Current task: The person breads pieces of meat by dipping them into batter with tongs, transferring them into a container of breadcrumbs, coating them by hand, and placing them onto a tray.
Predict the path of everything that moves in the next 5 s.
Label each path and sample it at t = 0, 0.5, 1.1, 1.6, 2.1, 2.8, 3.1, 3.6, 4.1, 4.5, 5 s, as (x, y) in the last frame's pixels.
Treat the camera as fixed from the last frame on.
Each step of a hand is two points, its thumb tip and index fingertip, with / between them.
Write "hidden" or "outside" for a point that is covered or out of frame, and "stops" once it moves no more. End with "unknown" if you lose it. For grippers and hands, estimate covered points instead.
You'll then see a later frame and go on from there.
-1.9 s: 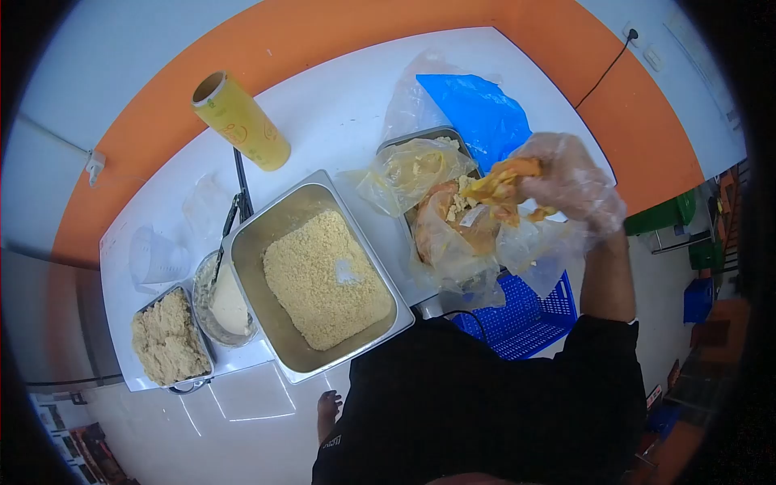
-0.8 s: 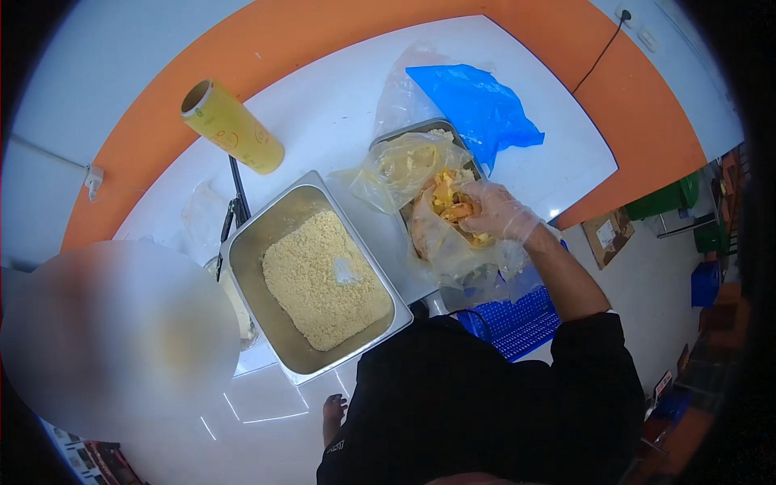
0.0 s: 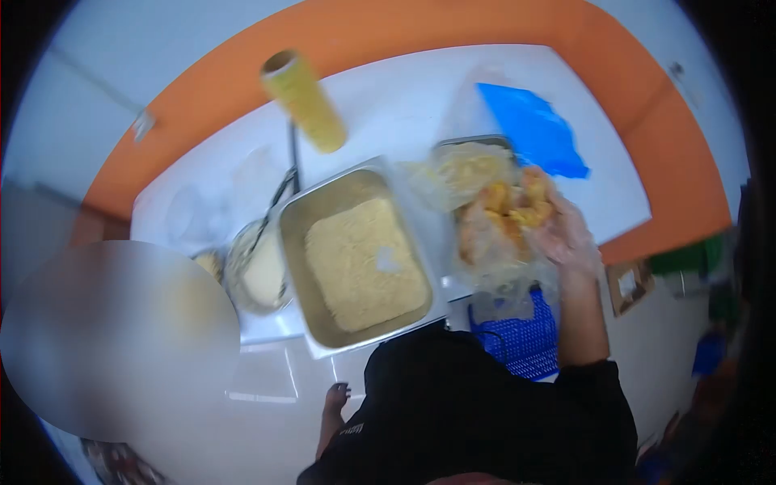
piece of chicken meat: (526, 204) (297, 340) (216, 307) (242, 254) (241, 277) (248, 299) stops
black tongs: (279, 218) (279, 218) (279, 218) (279, 218) (279, 218) (280, 241) (259, 242) (246, 255) (252, 273) (253, 293) (259, 297)
left hand: (345, 382)/(347, 383) (339, 390)/(341, 391) (191, 355)/(194, 349) (174, 353)/(178, 346) (179, 354)/(183, 347) (177, 354)/(178, 347) (180, 351)/(180, 350) stops
right hand: (550, 181)/(531, 169) (194, 309)/(214, 301) (174, 320)/(177, 304) (213, 263)/(226, 260) (229, 288)/(228, 273) (258, 228)/(257, 218) (240, 231)/(241, 222) (223, 236)/(222, 234) (237, 260)/(224, 257) (245, 290)/(233, 277) (251, 303)/(248, 286)

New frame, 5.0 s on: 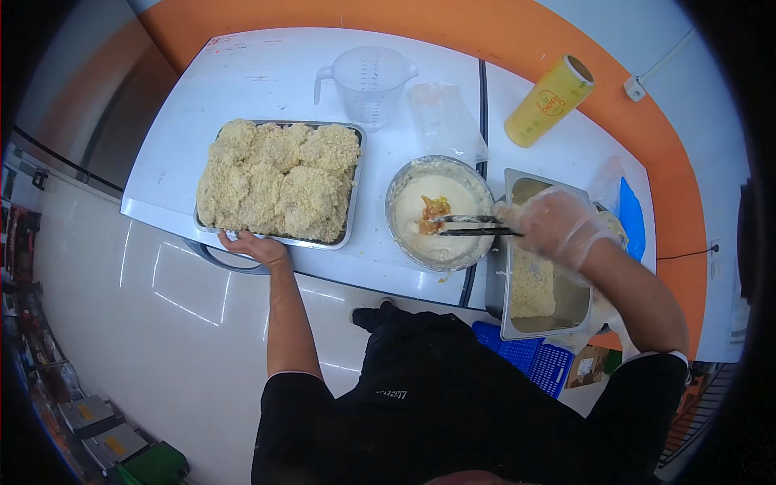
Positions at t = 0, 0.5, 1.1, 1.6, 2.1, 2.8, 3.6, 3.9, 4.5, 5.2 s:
piece of chicken meat: (433, 216) (436, 202) (431, 206) (440, 201) (441, 182) (446, 205) (456, 221) (465, 200) (470, 178) (470, 172)
black tongs: (483, 226) (498, 196) (474, 228) (520, 208) (518, 189) (532, 213) (526, 234) (551, 214) (560, 206) (548, 194)
left hand: (239, 230)/(222, 229) (238, 230)/(223, 229) (239, 230)/(222, 229) (239, 230)/(223, 228) (228, 239)/(218, 239) (219, 239)/(213, 239) (220, 242)/(214, 240) (235, 224)/(217, 229) (245, 219)/(220, 232) (246, 219)/(227, 235)
right hand: (526, 233)/(513, 211) (545, 213)/(530, 186) (513, 237)/(507, 213) (577, 235)/(562, 211) (558, 218)/(554, 184) (589, 243)/(575, 207) (560, 252)/(557, 229) (595, 248)/(587, 217) (611, 259)/(606, 221) (587, 236)/(586, 199)

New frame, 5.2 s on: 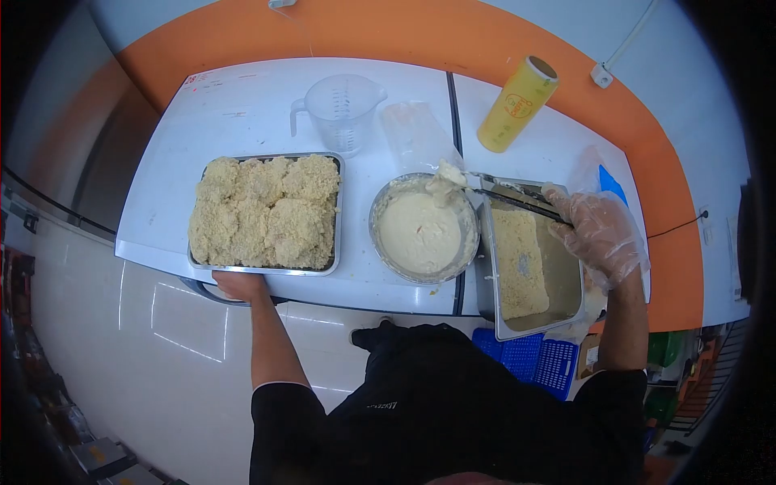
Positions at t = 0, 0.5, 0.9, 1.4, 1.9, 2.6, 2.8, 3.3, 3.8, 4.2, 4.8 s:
piece of chicken meat: (444, 186) (452, 177) (457, 177) (457, 179) (462, 182) (467, 181) (465, 181) (476, 192) (468, 193) (468, 190) (464, 188)
black tongs: (515, 196) (522, 193) (529, 199) (534, 201) (529, 197) (534, 196) (536, 200) (536, 205) (536, 208) (534, 210) (526, 208)
right hand: (563, 229)/(557, 194) (567, 230)/(565, 193) (575, 236)/(573, 197) (584, 240)/(581, 203) (572, 228)/(568, 193) (576, 229)/(575, 196) (582, 236)/(579, 199) (578, 234)/(574, 203) (578, 237)/(575, 205) (578, 243)/(574, 210) (571, 242)/(566, 205)

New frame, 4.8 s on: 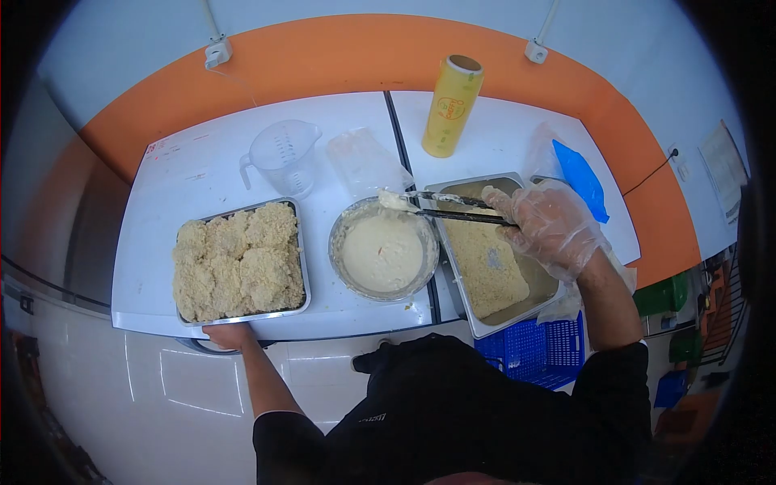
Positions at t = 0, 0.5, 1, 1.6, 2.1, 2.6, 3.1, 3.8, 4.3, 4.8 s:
piece of chicken meat: (393, 206) (393, 200) (385, 201) (389, 197) (392, 209) (409, 218) (418, 214) (500, 238) (494, 260) (494, 260)
black tongs: (458, 209) (455, 200) (452, 203) (472, 204) (470, 217) (489, 230) (504, 231) (549, 254) (505, 223) (406, 206)
right hand: (512, 229)/(498, 195) (504, 222)/(492, 189) (508, 221)/(496, 188) (528, 228)/(517, 192) (522, 240)/(512, 205) (536, 267)/(530, 234) (547, 272)/(543, 237) (592, 279)/(588, 259) (552, 233)/(534, 205) (406, 189)/(394, 190)

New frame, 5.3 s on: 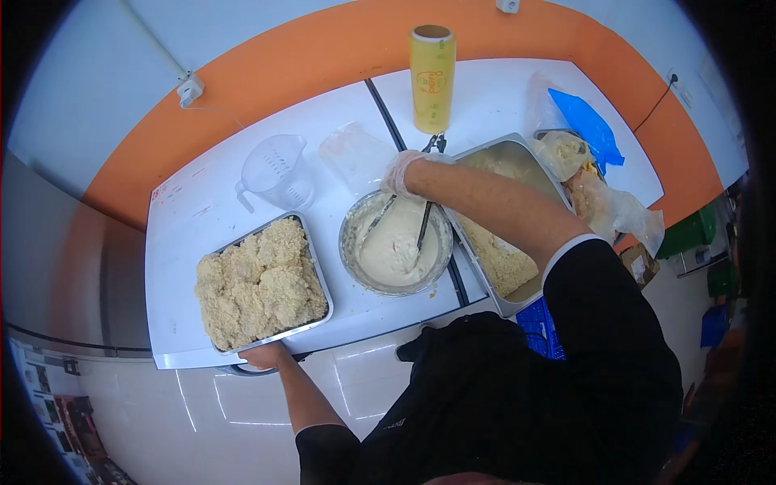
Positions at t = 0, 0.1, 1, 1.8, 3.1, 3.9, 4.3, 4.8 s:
piece of chicken meat: (503, 242) (503, 242) hidden (511, 239) hidden (497, 213) (510, 202) (497, 214)
right hand: (410, 189)/(397, 188) (412, 191)/(393, 187) (469, 223)/(449, 205) (522, 241)/(520, 233) (461, 226)/(451, 200) (508, 234)/(500, 216) (523, 217)/(515, 196) (490, 275)/(473, 255)

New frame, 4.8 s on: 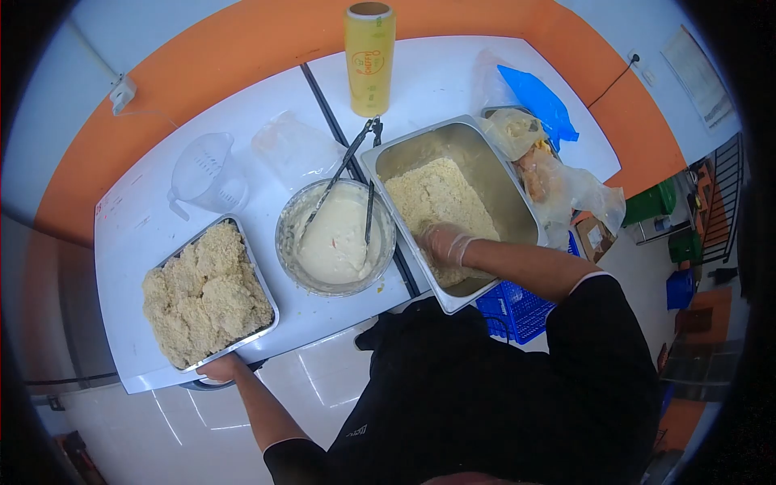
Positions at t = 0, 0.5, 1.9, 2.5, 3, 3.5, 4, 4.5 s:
right hand: (440, 262)/(420, 243) (470, 241)/(476, 207) (438, 274)/(421, 250) (462, 264)/(469, 233) (426, 201)/(434, 172) (432, 198)/(435, 173) (457, 193)/(451, 186) (461, 207)/(460, 191)

